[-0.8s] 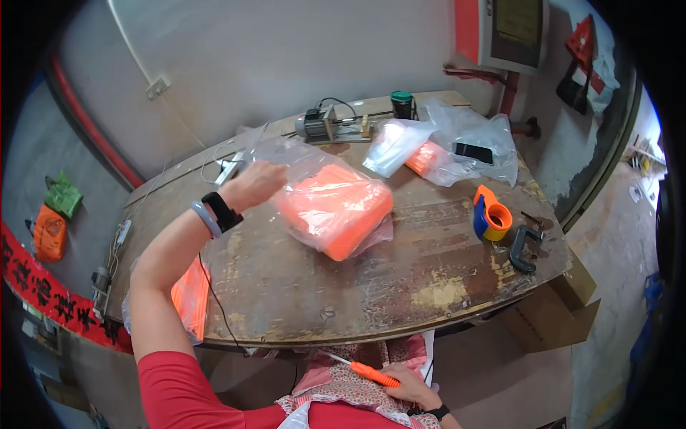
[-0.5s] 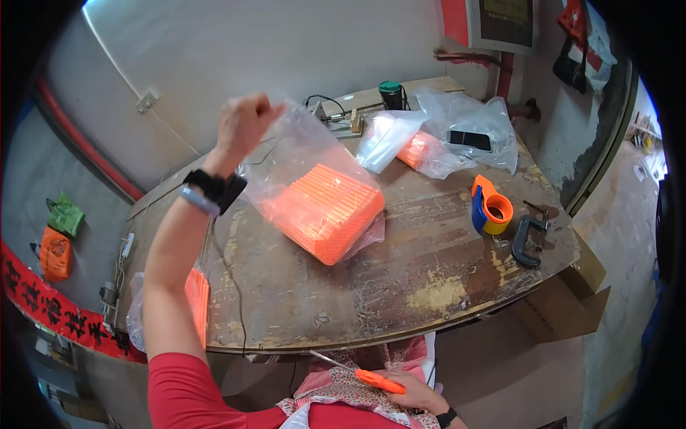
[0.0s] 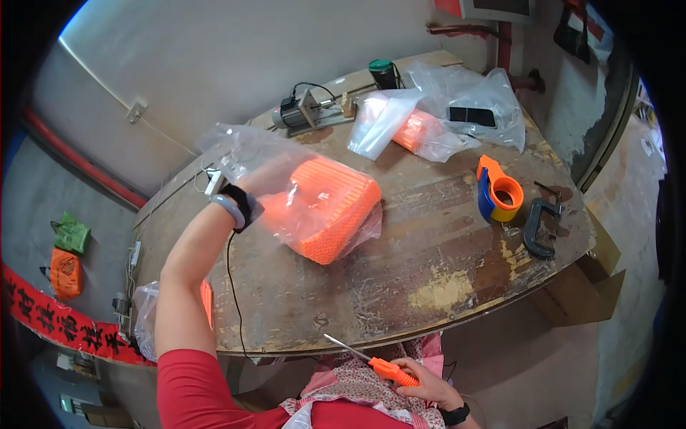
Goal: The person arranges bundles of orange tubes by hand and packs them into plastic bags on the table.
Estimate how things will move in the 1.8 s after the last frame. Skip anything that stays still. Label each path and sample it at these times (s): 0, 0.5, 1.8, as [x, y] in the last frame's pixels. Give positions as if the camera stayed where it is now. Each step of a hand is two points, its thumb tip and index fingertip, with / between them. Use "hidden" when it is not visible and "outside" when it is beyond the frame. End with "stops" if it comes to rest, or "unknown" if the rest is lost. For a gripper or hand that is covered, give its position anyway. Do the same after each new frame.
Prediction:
large clear plastic bag of orange tubes: [305, 198] [315, 189] [297, 214]
orange-handled tool with metal shaft: [377, 365] [376, 367] [390, 389]
handful of orange tubes: hidden [323, 175] [288, 295]
left hand: [296, 183]/[313, 161] [333, 206]/[355, 171] [304, 307]/[317, 299]
right hand: [397, 389]/[390, 365] [394, 395]/[386, 367] [397, 420]/[401, 405]

